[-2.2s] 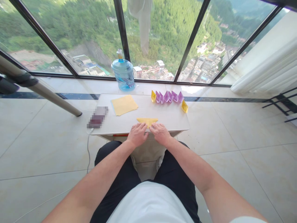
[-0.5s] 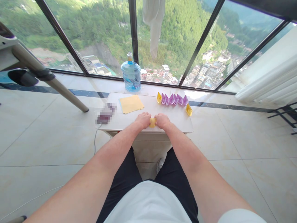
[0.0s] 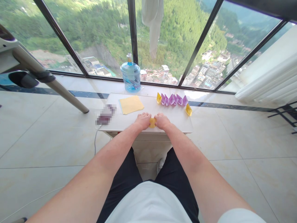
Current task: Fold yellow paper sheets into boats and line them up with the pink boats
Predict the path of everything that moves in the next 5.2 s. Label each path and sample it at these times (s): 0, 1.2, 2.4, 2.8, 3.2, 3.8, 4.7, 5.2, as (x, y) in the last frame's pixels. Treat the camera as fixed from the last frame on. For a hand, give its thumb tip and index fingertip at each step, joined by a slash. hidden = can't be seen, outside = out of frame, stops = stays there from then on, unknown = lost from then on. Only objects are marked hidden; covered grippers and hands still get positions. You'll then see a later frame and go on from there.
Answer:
left hand: (150, 124)/(150, 119) (150, 121)/(150, 120) (146, 121)/(149, 121) (151, 119)/(151, 120) (149, 120)/(150, 121) (150, 127)/(149, 124) (151, 125)/(152, 125) (153, 129)/(154, 124)
right hand: (155, 123)/(155, 120) (156, 121)/(155, 120) (160, 122)/(156, 121) (155, 120)/(154, 121) (158, 120)/(157, 122) (159, 123)/(158, 124) (162, 124)/(159, 124) (160, 126)/(157, 122)

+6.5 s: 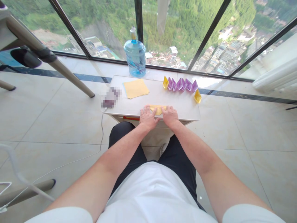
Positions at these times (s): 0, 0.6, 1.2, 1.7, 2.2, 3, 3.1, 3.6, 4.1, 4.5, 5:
folded yellow paper: (158, 110) (158, 109) (153, 116) (160, 112) (160, 109) (159, 110) (158, 110) (158, 111) stops
left hand: (160, 118)/(156, 108) (159, 119)/(155, 108) (145, 118)/(145, 110) (156, 112)/(157, 110) (155, 115)/(157, 109) (154, 108)/(157, 105) (154, 107)/(156, 105) (151, 106)/(153, 107) (152, 108)/(153, 106) (153, 108)/(155, 108) (151, 108)/(152, 110)
right hand: (163, 115)/(162, 108) (165, 114)/(167, 108) (159, 119)/(157, 115) (163, 112)/(166, 110) (159, 115)/(162, 106) (164, 109)/(161, 105) (163, 109)/(161, 106) (164, 107)/(162, 108) (166, 108)/(164, 108) (161, 109)/(159, 108) (161, 109)/(159, 110)

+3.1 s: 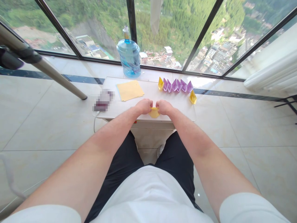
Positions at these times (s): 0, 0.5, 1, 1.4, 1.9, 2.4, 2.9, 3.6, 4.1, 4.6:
left hand: (150, 109)/(151, 108) (147, 108)/(149, 109) (147, 110)/(148, 109) (149, 110)/(150, 110) (147, 111)/(148, 113) (146, 110)/(149, 111) (145, 111)/(148, 112) (145, 116)/(148, 113) (159, 126)/(154, 112) (160, 127)/(153, 113)

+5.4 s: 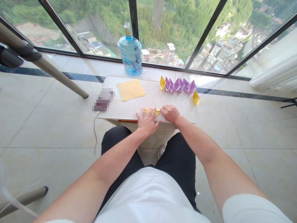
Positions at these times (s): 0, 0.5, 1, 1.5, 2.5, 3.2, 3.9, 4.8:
left hand: (161, 120)/(155, 108) (161, 118)/(155, 108) (161, 119)/(157, 109) (161, 121)/(157, 110) (158, 120)/(155, 109) (153, 120)/(145, 108) (152, 122)/(144, 107) (149, 123)/(148, 106)
right hand: (162, 111)/(162, 112) (158, 112)/(157, 112) (162, 113)/(161, 113) (163, 113)/(162, 112) (158, 115)/(156, 110) (165, 114)/(163, 110) (155, 116)/(153, 110) (164, 117)/(162, 111)

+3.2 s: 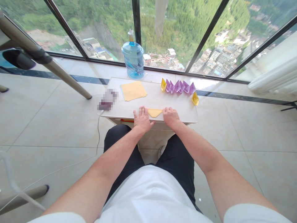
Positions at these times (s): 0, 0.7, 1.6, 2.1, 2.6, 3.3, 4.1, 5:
folded yellow paper: (154, 113) (152, 112) (155, 112) (156, 110) (156, 108) (155, 102) (158, 102) (159, 107)
left hand: (155, 119)/(146, 108) (153, 121)/(146, 107) (151, 122)/(149, 106) (151, 122)/(150, 104) (156, 111)/(152, 97) (159, 102)/(154, 104) (160, 102)/(156, 101) (158, 106)/(163, 104)
right hand: (166, 114)/(164, 110) (157, 115)/(154, 110) (165, 116)/(163, 111) (165, 110)/(164, 110) (160, 111)/(162, 110) (155, 107)/(157, 108) (157, 105)/(160, 107) (162, 106)/(160, 104)

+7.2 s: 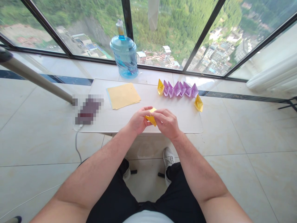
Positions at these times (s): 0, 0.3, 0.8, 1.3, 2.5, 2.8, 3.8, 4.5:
left hand: (153, 114)/(152, 108) (152, 113)/(153, 107) (151, 113)/(154, 108) (154, 114)/(157, 110) (154, 112)/(156, 111) (159, 113)/(157, 106) stops
right hand: (155, 117)/(150, 116) (154, 117)/(150, 118) (154, 117)/(149, 117) (153, 119)/(152, 121) (157, 118)/(151, 118) (159, 111)/(158, 112) (158, 112)/(156, 111) (160, 110)/(159, 113)

